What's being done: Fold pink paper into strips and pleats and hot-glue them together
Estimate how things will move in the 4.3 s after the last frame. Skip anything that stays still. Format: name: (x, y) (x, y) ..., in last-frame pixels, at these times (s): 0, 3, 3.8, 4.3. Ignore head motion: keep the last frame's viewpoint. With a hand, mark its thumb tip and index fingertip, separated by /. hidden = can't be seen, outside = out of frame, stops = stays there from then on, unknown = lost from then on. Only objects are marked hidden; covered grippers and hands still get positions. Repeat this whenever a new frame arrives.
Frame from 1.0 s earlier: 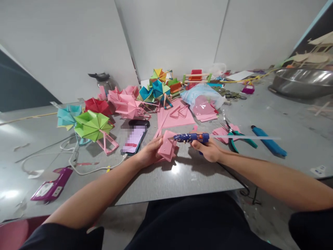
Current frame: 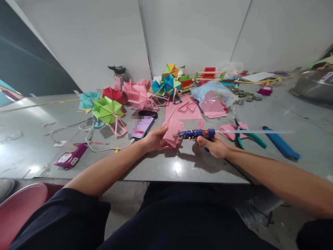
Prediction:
blue hot glue gun: (200, 135) (199, 132) (195, 139) (194, 139)
pleated pink paper stack: (173, 133) hidden (170, 126) (170, 127)
right hand: (196, 138)/(200, 144) (194, 138)/(202, 143) (192, 146)/(191, 147) (187, 146)/(198, 148)

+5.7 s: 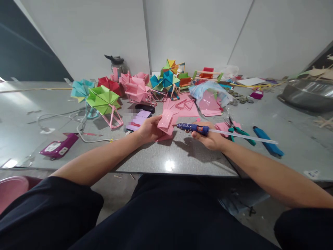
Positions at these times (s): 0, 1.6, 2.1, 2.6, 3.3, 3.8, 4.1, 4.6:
blue hot glue gun: (195, 128) (215, 109) (243, 119) (292, 137) stops
pleated pink paper stack: (166, 122) (167, 122) (167, 122) (158, 110) (156, 108) (163, 116) stops
folded pink paper piece: (165, 137) (165, 137) (165, 137) (165, 137) (179, 123) (173, 128) (175, 128) (180, 117)
left hand: (163, 116)/(169, 118) (162, 116)/(168, 117) (163, 116)/(167, 117) (152, 107)/(157, 107) (149, 105)/(156, 105) (155, 112)/(164, 111) (156, 111)/(165, 112) (164, 116)/(159, 112)
right hand: (189, 133)/(192, 136) (208, 114)/(214, 117) unknown

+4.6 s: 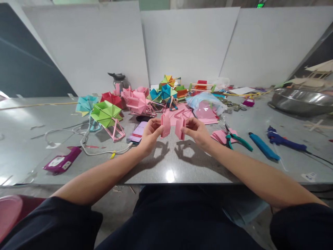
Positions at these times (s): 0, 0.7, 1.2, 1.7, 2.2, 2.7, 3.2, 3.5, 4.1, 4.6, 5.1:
pleated pink paper stack: (165, 126) (171, 128) (172, 128) (173, 130) (173, 130) (173, 129) (173, 130) (173, 127) (173, 128) (174, 136) (174, 139)
left hand: (165, 126)/(160, 123) (173, 134)/(164, 128) (174, 139)/(166, 127) (175, 141)/(169, 127) (175, 142)/(168, 128) (175, 143)/(167, 128) (175, 145)/(168, 129) (174, 140)/(164, 124) (168, 131)/(160, 119) (174, 138)/(171, 135) (172, 135)/(169, 137)
right hand: (179, 129)/(186, 126) (173, 135)/(180, 130) (172, 138)/(180, 131) (171, 140)/(177, 131) (171, 144)/(172, 130) (172, 145)/(169, 129) (172, 146)/(168, 131) (174, 137)/(173, 120) (178, 132)/(184, 118) (178, 138)/(177, 126) (175, 138)/(176, 139)

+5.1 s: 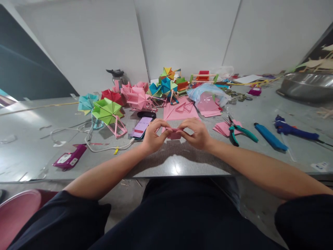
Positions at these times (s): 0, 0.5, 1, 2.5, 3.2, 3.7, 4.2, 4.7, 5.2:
pleated pink paper stack: (174, 133) (174, 135) (174, 131) (175, 137) (175, 137) (173, 139) (173, 141) (173, 141) (175, 137)
left hand: (173, 129)/(170, 131) (174, 130)/(172, 132) (173, 133)/(171, 124) (173, 131)/(172, 133) (172, 132)/(170, 133) (172, 133)/(171, 134) (173, 135)/(173, 138) (174, 136)/(173, 138) (177, 133)/(173, 134)
right hand: (176, 132)/(177, 132) (176, 131)/(177, 132) (175, 134)/(176, 132) (179, 130)/(178, 130) (180, 129)/(181, 132) (176, 134)/(177, 135) (176, 136)/(178, 138) (177, 135)/(179, 138) (180, 143)/(173, 129)

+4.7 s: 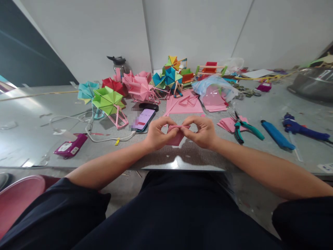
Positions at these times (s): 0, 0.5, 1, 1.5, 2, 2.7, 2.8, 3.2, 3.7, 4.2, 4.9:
pleated pink paper stack: (176, 135) (178, 130) (178, 133) (178, 131) (174, 122) (161, 124) (162, 127) (162, 128) (164, 125) (169, 119) (174, 112)
left hand: (177, 129)/(176, 131) (180, 126)/(175, 127) (180, 125)/(175, 129) (180, 123)/(173, 127) (171, 114)/(167, 118) (164, 108)/(161, 119) (167, 110)/(162, 122) (167, 111)/(164, 122) (165, 108)/(164, 116) (164, 107)/(167, 111) (176, 117)/(172, 117)
right hand: (180, 128)/(182, 131) (184, 136)/(177, 122) (183, 138)/(174, 128) (190, 127)/(192, 127) (188, 116)/(190, 119) (203, 100)/(182, 97) (207, 99)/(179, 99) (202, 102)/(177, 109) (196, 104)/(179, 111) (188, 110)/(190, 119) (180, 118)/(183, 122)

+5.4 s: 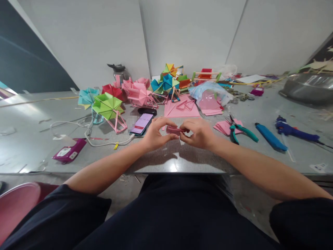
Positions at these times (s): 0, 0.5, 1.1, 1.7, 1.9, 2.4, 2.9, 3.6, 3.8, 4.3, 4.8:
pleated pink paper stack: (174, 130) (173, 131) (174, 130) (176, 125) (177, 124) (175, 126) (175, 125) (174, 118) (174, 118) (175, 123) (176, 127)
left hand: (180, 136)/(175, 128) (179, 131)/(173, 132) (179, 131)/(172, 131) (177, 128)/(168, 133) (175, 128)/(171, 130) (174, 128)/(170, 129) (179, 133)/(177, 127) (176, 125)/(173, 125) (172, 121)/(167, 125) (170, 121)/(165, 127) (170, 119)/(162, 127)
right hand: (178, 134)/(181, 135) (177, 134)/(179, 135) (178, 133)/(179, 135) (183, 124)/(184, 127) (179, 128)/(182, 129) (177, 133)/(179, 134) (176, 131)/(180, 132) (180, 120)/(186, 127) (180, 122)/(184, 130) (180, 123)/(190, 135) (180, 126)/(192, 136)

